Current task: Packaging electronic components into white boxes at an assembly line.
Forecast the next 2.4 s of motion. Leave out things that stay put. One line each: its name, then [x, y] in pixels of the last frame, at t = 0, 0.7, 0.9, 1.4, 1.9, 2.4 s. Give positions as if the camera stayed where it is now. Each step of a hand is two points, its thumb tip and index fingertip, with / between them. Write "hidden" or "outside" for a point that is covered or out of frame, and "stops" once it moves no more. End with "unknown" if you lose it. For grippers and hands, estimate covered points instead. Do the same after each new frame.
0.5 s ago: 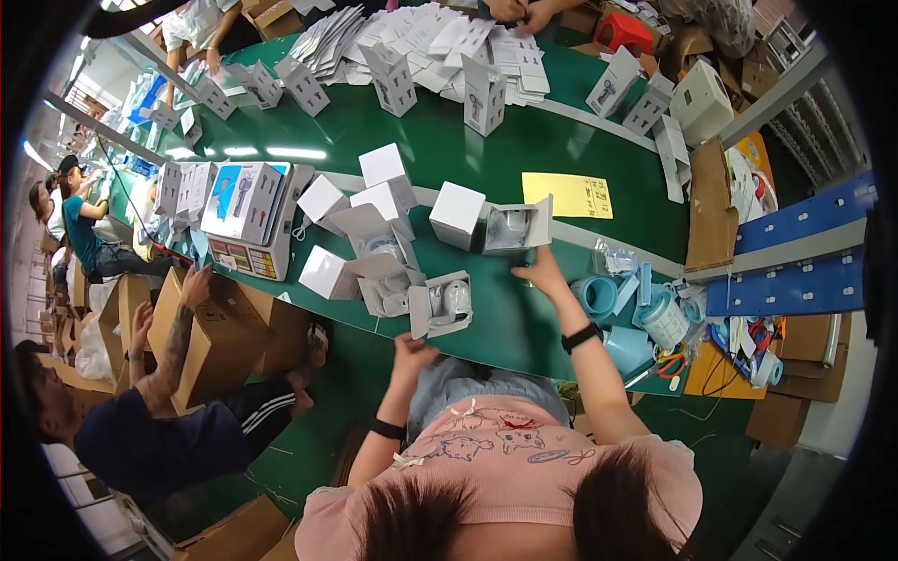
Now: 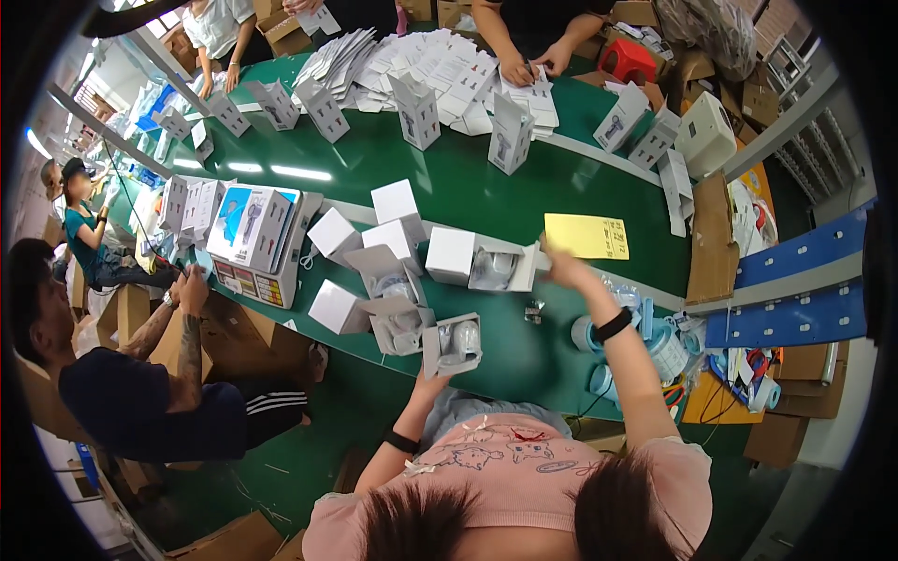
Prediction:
tall printed white product box: [417, 112] [417, 112] [451, 116] [459, 126] [556, 364] [560, 352]
tall printed white product box: [509, 136] [530, 141] [536, 146] [553, 148] [594, 248] [567, 264]
left hand: [459, 370]/[447, 350] [391, 174]/[370, 125] [453, 138]/[408, 100] [469, 120]/[437, 97] [545, 408]/[566, 295] [548, 378]/[551, 318]
right hand: [535, 275]/[539, 227] [521, 162]/[552, 135] [525, 165]/[555, 140] [550, 169]/[571, 141] [576, 278]/[610, 243] [583, 309]/[598, 282]

